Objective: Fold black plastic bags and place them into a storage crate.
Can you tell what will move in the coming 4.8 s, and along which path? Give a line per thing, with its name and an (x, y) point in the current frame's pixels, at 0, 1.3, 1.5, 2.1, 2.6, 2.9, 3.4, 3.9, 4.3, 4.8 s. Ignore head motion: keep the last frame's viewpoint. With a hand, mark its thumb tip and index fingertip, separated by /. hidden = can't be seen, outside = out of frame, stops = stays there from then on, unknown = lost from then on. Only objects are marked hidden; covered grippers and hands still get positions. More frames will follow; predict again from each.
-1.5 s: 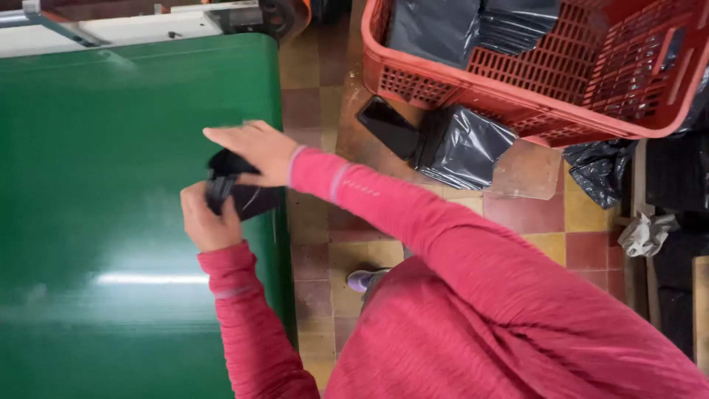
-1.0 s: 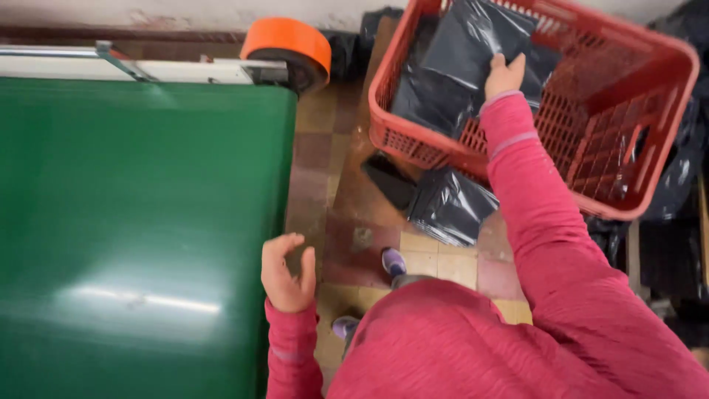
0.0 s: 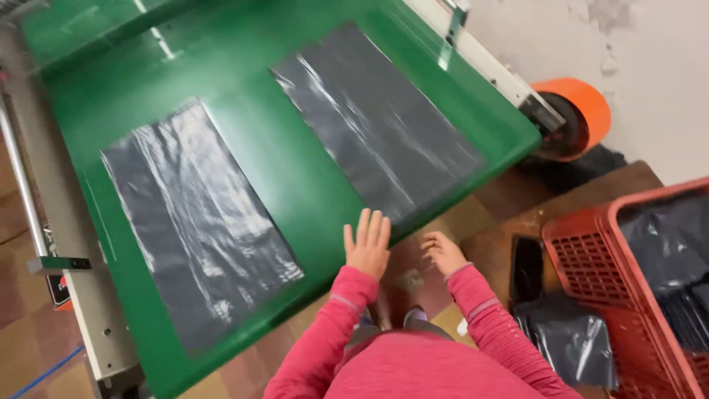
black plastic bag: (377, 124) (346, 137) (349, 132) (347, 173) (368, 180) (387, 177) (384, 207) (264, 296) stops
black plastic bag: (199, 222) (199, 222) (199, 222) (199, 222) (199, 222) (199, 222) (199, 222) (201, 258) (166, 334) (218, 285)
left hand: (387, 250)/(385, 219) (295, 140)/(274, 133) (373, 178)/(359, 149) (272, 187)/(312, 179) (341, 230)/(337, 231) (361, 161)/(367, 184) (385, 181)/(370, 171) (175, 373)/(177, 364) outside (151, 294)/(145, 288)
right hand: (429, 251)/(422, 238) (397, 105)/(403, 72) (375, 98)/(374, 70) (417, 178)/(410, 174) (369, 241)/(354, 214) (406, 212)/(402, 204) (446, 204)/(441, 195) (297, 312)/(296, 306) (283, 370)/(284, 351) (248, 235)/(246, 237)

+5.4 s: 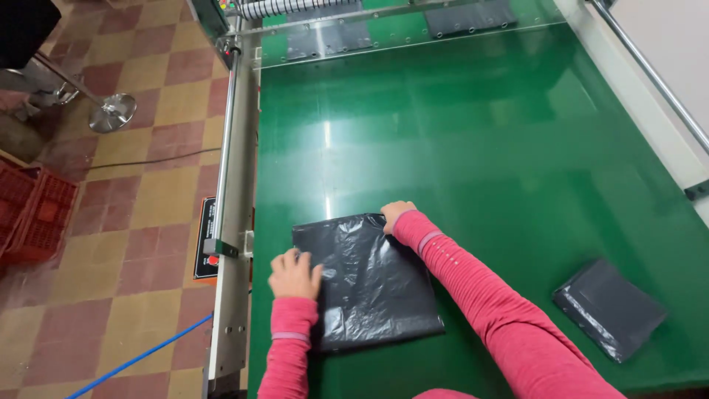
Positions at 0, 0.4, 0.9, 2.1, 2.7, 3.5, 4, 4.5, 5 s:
black plastic bag: (609, 309) (609, 309) (609, 309) (609, 309) outside outside outside hidden hidden
black plastic bag: (366, 283) (365, 232) (395, 243) (453, 269) (700, 177) outside outside outside outside
left hand: (324, 266)/(315, 257) (280, 196)/(329, 188) (356, 282)/(346, 257) (430, 260)/(425, 249) (683, 157)/(660, 153) outside outside outside (673, 394)/(694, 360)
right hand: (387, 226)/(385, 214) (427, 223)/(422, 223) (454, 254)/(449, 248) (458, 284)/(462, 273) outside outside outside outside (702, 359)/(696, 346)

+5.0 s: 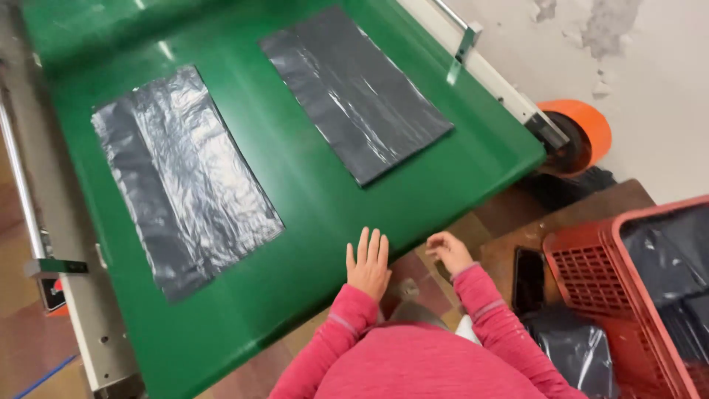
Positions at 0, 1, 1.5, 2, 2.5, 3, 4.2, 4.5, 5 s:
black plastic bag: (357, 94) (365, 162) (371, 152) (373, 159) (386, 179) (399, 203) (317, 260) stops
black plastic bag: (186, 183) (186, 183) (186, 183) (186, 183) (186, 183) (186, 183) (136, 288) outside (178, 270)
left hand: (388, 271)/(383, 237) (300, 146)/(292, 143) (346, 165)/(335, 150) (324, 165)/(352, 161) (355, 230)/(336, 199) (379, 210)/(380, 218) (164, 332)/(181, 328) (136, 383)/(133, 396) (130, 261)/(149, 260)
right hand: (437, 248)/(430, 240) (421, 159)/(426, 152) (411, 130)/(416, 97) (401, 127)/(401, 117) (437, 205)/(429, 195) (393, 258)/(381, 247) (293, 295)/(293, 292) (284, 331)/(281, 312) (276, 203)/(279, 215)

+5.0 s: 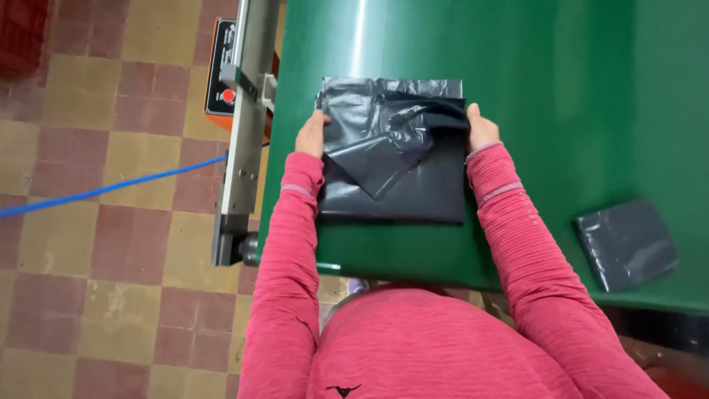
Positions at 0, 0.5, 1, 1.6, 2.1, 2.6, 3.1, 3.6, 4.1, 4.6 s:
black plastic bag: (626, 244) (626, 244) (626, 244) (626, 244) (626, 244) (626, 244) outside outside outside hidden
black plastic bag: (392, 152) (392, 155) (407, 164) (425, 193) (461, 199) (667, 237) outside outside outside hidden
left hand: (313, 114)/(325, 120) (329, 157)/(318, 147) (367, 140)/(383, 142) (370, 236)/(367, 227) (436, 188)/(423, 182) (637, 217)/(620, 206) outside outside outside outside/(703, 387)
right hand: (474, 105)/(465, 121) (447, 105)/(460, 66) (456, 137)/(456, 123) (410, 251)/(398, 218) (474, 212)/(467, 202) (673, 249)/outside outside outside outside unknown

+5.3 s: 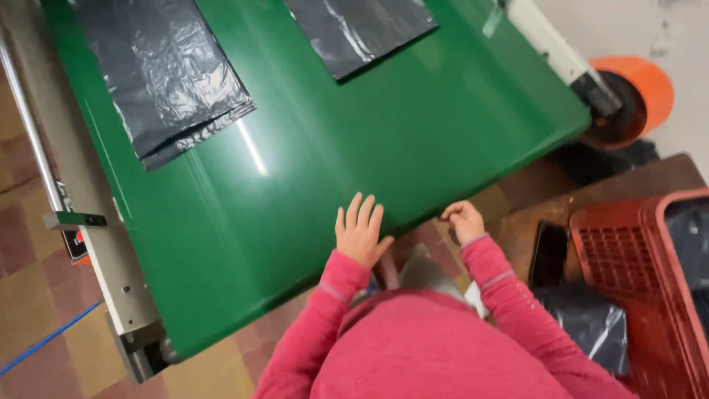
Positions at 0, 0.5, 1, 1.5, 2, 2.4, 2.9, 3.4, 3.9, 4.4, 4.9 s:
black plastic bag: (360, 28) (360, 28) (369, 130) (371, 119) (365, 106) (389, 122) (397, 136) (378, 156) (144, 290) stops
black plastic bag: (161, 72) (161, 72) (161, 72) (161, 72) (161, 72) (161, 72) (161, 72) (161, 72) (161, 72) (188, 212) (187, 235)
left hand: (390, 239)/(379, 206) (384, 243)/(380, 211) (330, 159)/(328, 155) (315, 101)/(305, 101) (363, 132)/(375, 123) (308, 144)/(346, 141) (381, 202)/(377, 200) (372, 149)/(356, 155) (297, 271)/(275, 247) (198, 293)/(197, 291) (172, 351)/(169, 335)
right hand: (451, 216)/(449, 210) (439, 235)/(435, 222) (471, 164)/(471, 145) (432, 102)/(447, 90) (409, 70)/(408, 60) (456, 156)/(448, 151) (392, 210)/(380, 188) (420, 177)/(407, 170) (335, 264)/(327, 240) (283, 255)/(256, 241) (300, 271)/(295, 264)

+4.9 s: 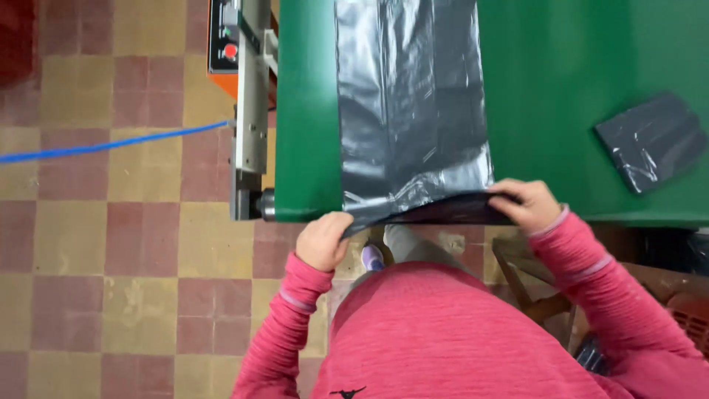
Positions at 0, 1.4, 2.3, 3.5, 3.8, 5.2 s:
black plastic bag: (651, 141) (651, 141) (651, 141) outside outside hidden
black plastic bag: (413, 111) (409, 146) (478, 149) (687, 119) outside hidden
left hand: (343, 224)/(349, 208) (355, 166)/(338, 141) (476, 137)/(460, 123) (707, 108)/(696, 83) outside (642, 286)/(649, 273)
right hand: (491, 196)/(489, 187) (467, 166)/(466, 158) (494, 172)/(487, 167) outside outside (660, 251)/(662, 241)

